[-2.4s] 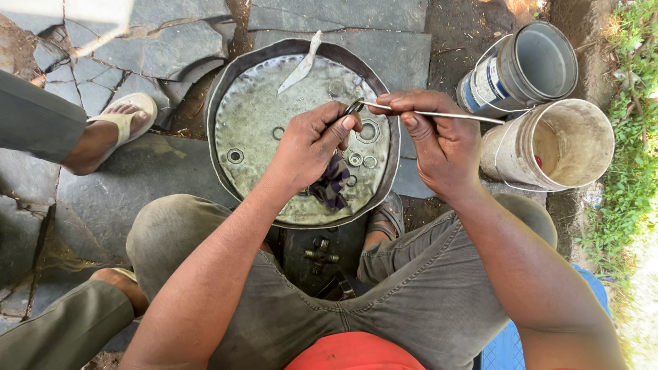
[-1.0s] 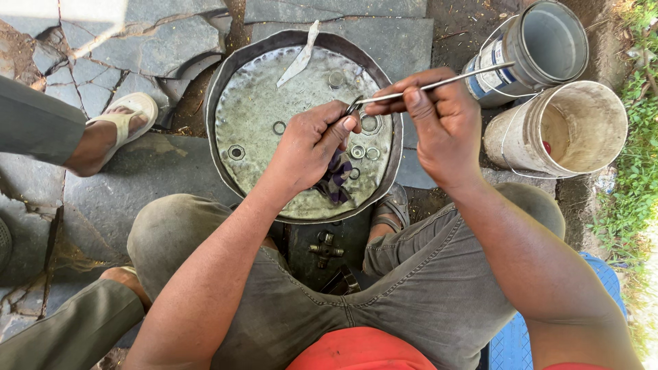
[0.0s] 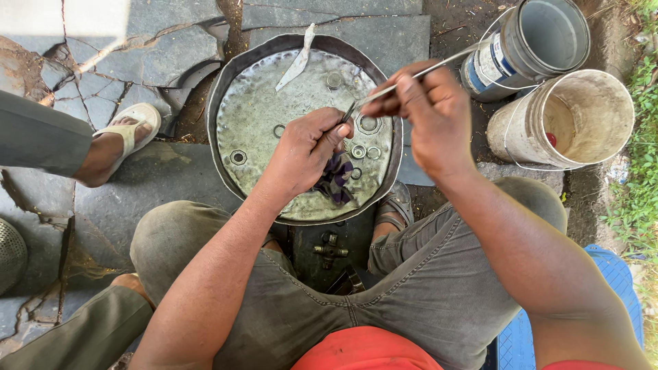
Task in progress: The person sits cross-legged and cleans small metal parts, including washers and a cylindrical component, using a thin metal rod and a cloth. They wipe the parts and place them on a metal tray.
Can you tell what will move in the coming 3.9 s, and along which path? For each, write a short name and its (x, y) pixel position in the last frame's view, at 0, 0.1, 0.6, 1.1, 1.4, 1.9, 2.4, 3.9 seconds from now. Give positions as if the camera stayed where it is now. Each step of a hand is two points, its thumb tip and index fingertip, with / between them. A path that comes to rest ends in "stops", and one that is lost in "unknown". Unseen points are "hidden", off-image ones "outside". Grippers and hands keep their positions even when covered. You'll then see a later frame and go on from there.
thin metal rod: (426, 71) (450, 60) (435, 88) (431, 89) (421, 100) (421, 106) (419, 112) (434, 109)
right hand: (406, 79)/(396, 81) (431, 58)/(421, 62) (412, 97)/(405, 95) (402, 96)/(399, 94) (391, 108)/(388, 105) (388, 114)/(387, 108) (386, 118)/(381, 110) (401, 112)/(401, 108)

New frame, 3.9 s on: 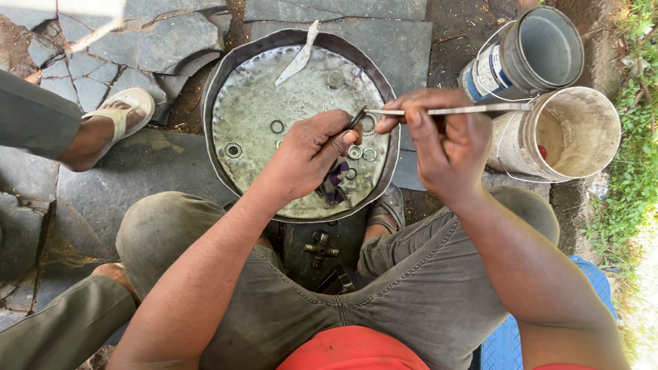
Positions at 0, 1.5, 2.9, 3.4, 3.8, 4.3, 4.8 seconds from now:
thin metal rod: (447, 111) (413, 150) (420, 128) (429, 118) (433, 115) (428, 115) (437, 111)
dark ring washer: (356, 118) (361, 144) (348, 122) (347, 124) (348, 123) (340, 122) (345, 117)
left hand: (357, 133)/(350, 140) (369, 157)/(356, 157) (353, 130)/(343, 142) (352, 131)/(339, 141) (355, 131)/(341, 141) (344, 132)/(337, 139) (347, 130)/(348, 136)
right hand: (414, 112)/(414, 108) (379, 142)/(371, 130) (385, 128)/(378, 123) (394, 122)/(387, 114) (396, 121)/(391, 111) (395, 118)/(390, 110) (403, 115)/(396, 106)

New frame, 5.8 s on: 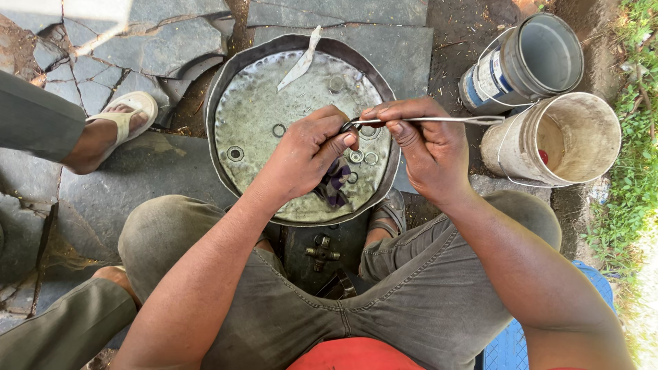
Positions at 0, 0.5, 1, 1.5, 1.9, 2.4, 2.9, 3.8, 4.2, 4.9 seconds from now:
thin metal rod: (428, 119) (441, 107) (401, 114) (386, 128) (374, 136) (438, 90) (432, 99) (428, 112) (431, 109) (410, 123)
dark ring washer: (349, 125) (349, 118) (356, 125) (359, 142) (358, 145) (349, 129) (341, 120) (343, 128) (345, 126) (296, 106)
left hand: (357, 138)/(347, 143) (351, 129)/(349, 137) (353, 138)/(361, 154) (353, 148)/(350, 148) (361, 159)/(357, 159) (352, 136)/(356, 142) (339, 127)/(349, 140) (342, 133)/(343, 148) (345, 131)/(345, 147) (296, 112)/(310, 124)
right hand: (391, 123)/(386, 118) (405, 113)/(400, 105) (378, 140)/(369, 122) (375, 150)/(371, 133) (373, 149)/(367, 134) (406, 108)/(396, 102) (402, 112)/(386, 104) (392, 122)/(382, 116) (397, 117)/(388, 114) (386, 129)/(384, 122)

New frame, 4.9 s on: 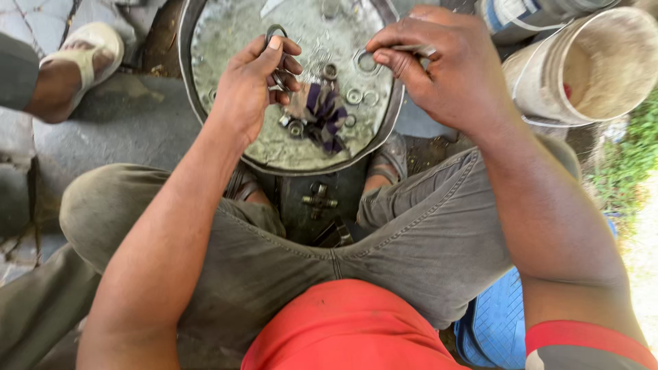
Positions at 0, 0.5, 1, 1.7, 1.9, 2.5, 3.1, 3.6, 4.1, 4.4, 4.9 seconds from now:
thin metal rod: (409, 48) (420, 45) (414, 39) (419, 106) (411, 114) (403, 66) (397, 66) (362, 76) (360, 85) (371, 75) (387, 57)
dark ring washer: (276, 35) (293, 90) hidden hidden hidden (317, 93) (290, 73) (324, 83) hidden hidden hidden
purple striped cloth: (320, 115) (320, 115) (338, 124) (370, 139) (348, 164) (343, 115) (369, 85) (355, 111) (331, 114) (332, 104) (372, 79)
thin metal ring washer: (279, 80) hidden hidden hidden hidden hidden hidden hidden (311, 131) (312, 128) (319, 151)
left hand: (276, 43)/(295, 57) (301, 89)/(296, 96) (311, 97)/(311, 91) (343, 135)/(352, 131) (332, 125)/(350, 120) (335, 112)/(334, 104) (306, 78)/(316, 90) (337, 89)/(332, 80) (316, 79)/(310, 103) (312, 77)/(320, 97) (319, 84)/(353, 115)
right hand: (379, 58)/(377, 48) (385, 34)/(384, 29) (390, 22)/(392, 18) (388, 121)/(382, 139) (384, 130)/(372, 140) (389, 88)/(376, 67) (382, 94)/(397, 83) (353, 94)/(357, 97) (342, 117)/(351, 83) (364, 86)/(366, 69) (388, 68)/(388, 62)

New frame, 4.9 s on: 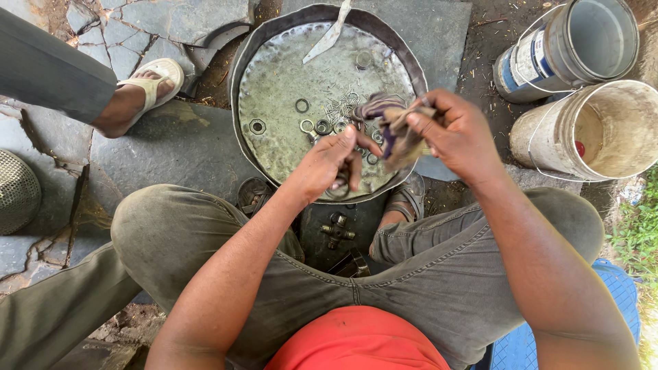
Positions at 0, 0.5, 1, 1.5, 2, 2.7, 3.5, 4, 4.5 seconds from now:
thin metal rod: (411, 110) (383, 139) (380, 139) (389, 140) (397, 126) (384, 121) (386, 122) (378, 139) (376, 139)
dark ring washer: hidden (364, 156) (364, 156) (365, 155) (366, 141) (373, 130) (365, 140) (372, 150) (367, 148)
purple striped cloth: (396, 128) (375, 179) (377, 146) (369, 179) (373, 141) (376, 156) (379, 152) (363, 133) (374, 157)
thin metal ring washer: (338, 188) (333, 206) (336, 200) (339, 192) (342, 185) (344, 177) hidden hidden hidden
left hand: (347, 127)/(374, 157) (366, 157)/(369, 196) (372, 162)/(367, 167) (364, 156)/(365, 168) (353, 136)/(362, 149) (350, 134)/(360, 143) (363, 147)/(357, 149) (367, 155)/(361, 154) (365, 153)/(359, 155)
right hand: (412, 120)/(411, 114) (377, 157)/(368, 152) (380, 158)/(375, 148) (381, 161)/(377, 149) (387, 150)/(387, 135) (373, 147)/(377, 131) (385, 144)/(386, 133) (385, 151)/(380, 136) (384, 152)/(384, 137)

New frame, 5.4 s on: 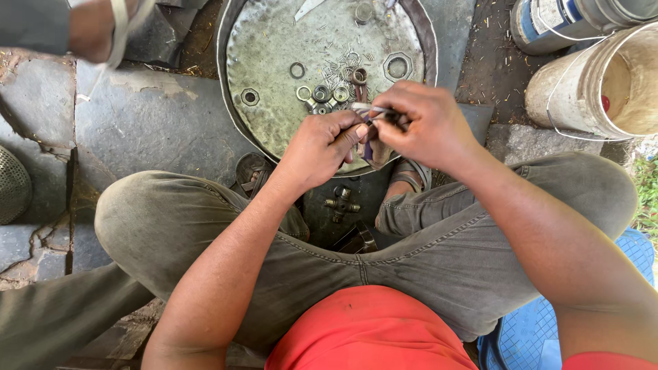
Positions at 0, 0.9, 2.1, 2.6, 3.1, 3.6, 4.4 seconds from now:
purple striped cloth: (374, 142) (363, 143) (364, 143) (366, 144) (365, 154) (366, 120) (379, 137)
left hand: (363, 133)/(361, 138) (353, 121)/(358, 135) (361, 125)/(360, 130) (365, 131)/(364, 130) (374, 134)/(368, 135) (368, 127)/(362, 134) (373, 129)/(365, 123)
right hand: (381, 123)/(377, 110) (373, 119)/(375, 110) (371, 116)/(375, 106) (373, 118)/(370, 110) (373, 118)/(370, 114) (374, 112)/(380, 103) (377, 109)/(383, 103)

